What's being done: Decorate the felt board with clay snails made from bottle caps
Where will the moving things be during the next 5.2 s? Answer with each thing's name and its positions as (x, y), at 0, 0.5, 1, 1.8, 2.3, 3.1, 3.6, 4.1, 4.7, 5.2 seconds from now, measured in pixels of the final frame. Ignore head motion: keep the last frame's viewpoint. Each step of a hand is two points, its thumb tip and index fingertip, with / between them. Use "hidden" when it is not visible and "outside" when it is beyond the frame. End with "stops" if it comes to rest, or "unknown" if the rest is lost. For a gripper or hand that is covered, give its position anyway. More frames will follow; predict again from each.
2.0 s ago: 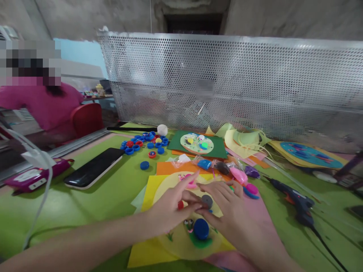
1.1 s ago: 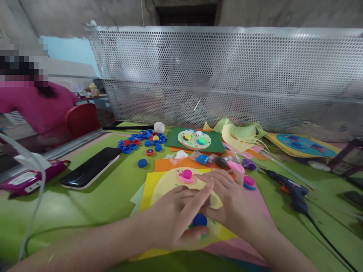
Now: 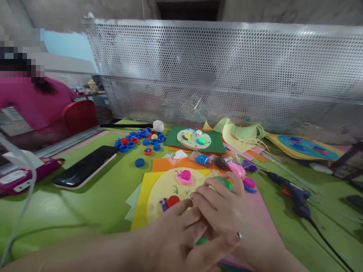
left hand: (219, 260)/(238, 227) (219, 265)/(225, 205) (204, 234)/(204, 174) (205, 241)/(209, 181) (192, 213)/(191, 180) unknown
right hand: (201, 204)/(199, 204) (198, 206)/(197, 202) (198, 203)/(197, 192) (196, 206)/(194, 197) (193, 217)/(193, 207) (200, 223)/(192, 190) (201, 220)/(197, 190) (206, 224)/(197, 186) (209, 224)/(197, 184) (196, 236)/(190, 197)

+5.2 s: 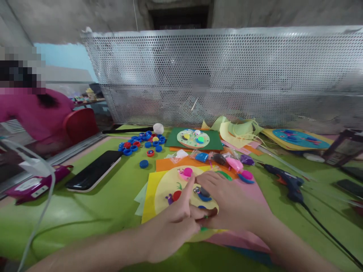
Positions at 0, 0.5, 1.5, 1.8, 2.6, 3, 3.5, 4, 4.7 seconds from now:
left hand: (202, 225)/(192, 177) (205, 223)/(186, 175) (198, 212)/(193, 182) (200, 207)/(188, 175) (199, 193)/(185, 165) (202, 200)/(179, 159) (198, 202)/(183, 164) (207, 223)/(206, 174) (207, 207)/(188, 167)
right hand: (201, 222)/(193, 189) (210, 216)/(196, 183) (206, 204)/(196, 200) (206, 199)/(198, 201) (200, 205)/(194, 188) (198, 207)/(196, 194) (204, 198)/(199, 186) (209, 202)/(196, 189) (203, 202)/(200, 198)

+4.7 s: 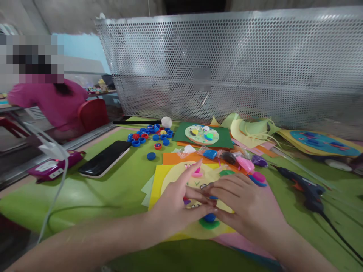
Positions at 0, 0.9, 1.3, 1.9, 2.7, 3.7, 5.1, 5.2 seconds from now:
left hand: (217, 207)/(197, 163) (215, 200)/(200, 165) (215, 214)/(207, 164) (217, 226)/(216, 170) (236, 258)/(236, 188) (239, 264)/(244, 200) (216, 198)/(198, 168) (219, 203)/(201, 172)
right hand: (212, 200)/(209, 196) (212, 201)/(214, 194) (213, 203)/(215, 193) (214, 202)/(213, 192) (209, 205)/(205, 202) (205, 203)/(198, 192) (212, 216)/(207, 179) (208, 219)/(205, 184)

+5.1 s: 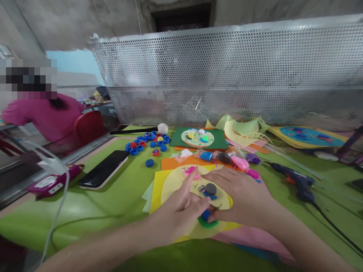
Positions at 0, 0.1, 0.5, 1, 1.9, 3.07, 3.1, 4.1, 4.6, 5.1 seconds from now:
small green clay strip: hidden hidden hidden hidden (221, 224) (212, 204) (212, 204) (213, 200) (215, 197) (211, 198)
left hand: (210, 196)/(195, 170) (214, 201)/(197, 174) (207, 194)/(192, 169) (208, 211)/(195, 170) (221, 229)/(216, 181) (206, 204)/(203, 165) (205, 204)/(203, 165) (203, 204)/(199, 163) (206, 206)/(200, 168) (205, 202)/(209, 184)
right hand: (210, 215)/(204, 180) (206, 219)/(202, 185) (210, 219)/(203, 182) (213, 217)/(205, 184) (207, 239)/(207, 200) (211, 218)/(207, 208) (212, 217)/(208, 208) (216, 202)/(216, 206) (217, 196)/(216, 198) (214, 197)/(213, 202)

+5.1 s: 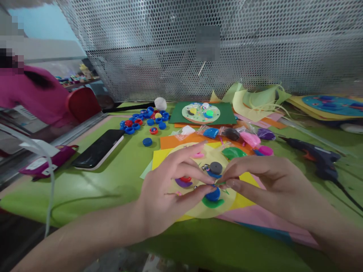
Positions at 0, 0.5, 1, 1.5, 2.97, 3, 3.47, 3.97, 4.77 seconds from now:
small green clay strip: (218, 184) (218, 184) (214, 186) (222, 190) hidden hidden hidden hidden hidden
left hand: (210, 187)/(216, 168) (212, 186)/(212, 152) (215, 192)/(202, 137) (218, 197)/(207, 139) (211, 178)/(208, 145) (210, 177)/(209, 145) (230, 218)/(222, 152) (248, 262)/(255, 174) (236, 244)/(254, 191)
right hand: (222, 181)/(220, 187) (220, 182)/(220, 189) (215, 184)/(213, 195) (217, 190)/(215, 202) (211, 188)/(216, 195) (211, 187)/(216, 194) (204, 192)/(211, 192) unknown

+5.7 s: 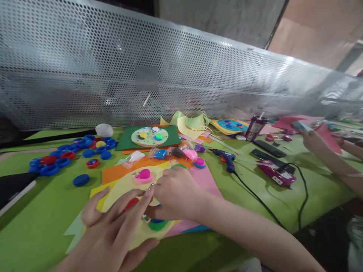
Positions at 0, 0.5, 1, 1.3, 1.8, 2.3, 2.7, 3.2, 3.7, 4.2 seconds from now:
small green clay strip: hidden hidden hidden hidden hidden hidden hidden hidden (145, 204) (138, 196)
left hand: (150, 230)/(152, 192) (148, 222)/(151, 187) (149, 222)/(153, 188) (147, 221)/(144, 181) (141, 215)/(142, 178) (140, 212)/(144, 177) (145, 218)/(147, 179) (135, 203)/(139, 193) (134, 201)/(137, 196) (134, 195)/(136, 184)
right hand: (143, 209)/(156, 201) (142, 207)/(149, 204) (139, 209)/(145, 207) (133, 205)/(144, 201) (131, 204)/(142, 198) (133, 206)/(147, 198) (138, 213)/(152, 201) (143, 204)/(159, 205) (143, 209)/(157, 207) (145, 196)/(139, 195)

